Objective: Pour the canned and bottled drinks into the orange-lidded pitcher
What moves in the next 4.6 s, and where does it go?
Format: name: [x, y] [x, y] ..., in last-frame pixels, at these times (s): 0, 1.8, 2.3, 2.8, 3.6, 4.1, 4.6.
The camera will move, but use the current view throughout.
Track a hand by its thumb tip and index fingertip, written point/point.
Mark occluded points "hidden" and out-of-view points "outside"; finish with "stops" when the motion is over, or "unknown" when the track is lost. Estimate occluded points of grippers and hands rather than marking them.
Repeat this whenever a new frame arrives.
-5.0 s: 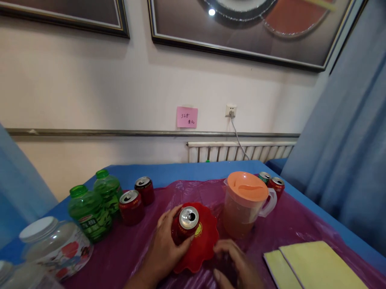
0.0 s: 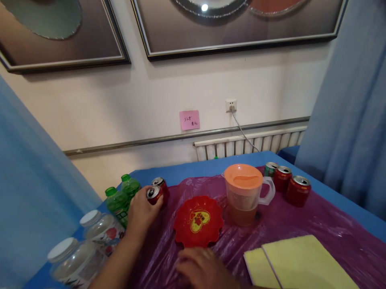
red soda can: [154, 198] [193, 209] [194, 208] [193, 210] [195, 213] stops
clear pitcher with orange lid: [243, 195] [243, 195] [238, 194] [232, 192] [217, 195] stops
left hand: [161, 196]/[154, 188] [199, 217]/[193, 198] [197, 217]/[191, 200] [197, 220]/[191, 202] [199, 226]/[193, 205] [200, 229]/[193, 207] [200, 230]/[194, 209]

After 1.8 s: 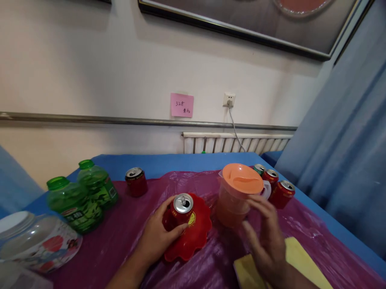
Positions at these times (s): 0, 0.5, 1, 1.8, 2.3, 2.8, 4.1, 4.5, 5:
red soda can: [179, 212] [179, 210] [178, 213] [180, 217] [182, 218] stops
clear pitcher with orange lid: [237, 196] [233, 196] [229, 195] [216, 200] [215, 203] [215, 202] [214, 205] stops
left hand: [186, 223]/[179, 198] [182, 221]/[175, 201] [182, 225]/[176, 203] [184, 232]/[178, 207] [184, 236]/[178, 209] [184, 238]/[179, 211] [185, 238]/[179, 212] stops

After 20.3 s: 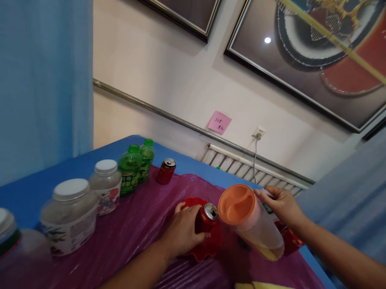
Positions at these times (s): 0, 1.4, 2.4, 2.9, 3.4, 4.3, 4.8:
red soda can: [207, 218] [207, 219] [206, 217] [205, 209] [208, 207] [257, 232] [312, 257]
clear pitcher with orange lid: [252, 222] [251, 222] [246, 222] [251, 211] [266, 212] stops
left hand: [208, 238]/[207, 213] [207, 238]/[206, 213] [205, 234]/[206, 208] [204, 220]/[202, 199] [208, 216]/[203, 196] [216, 226]/[212, 199] [215, 209]/[209, 193]
right hand: [254, 192]/[270, 205] [254, 193]/[270, 205] [256, 196]/[267, 209] [278, 203]/[274, 215] [297, 236]/[299, 232] [244, 244]/[251, 220] [308, 251]/[314, 253]

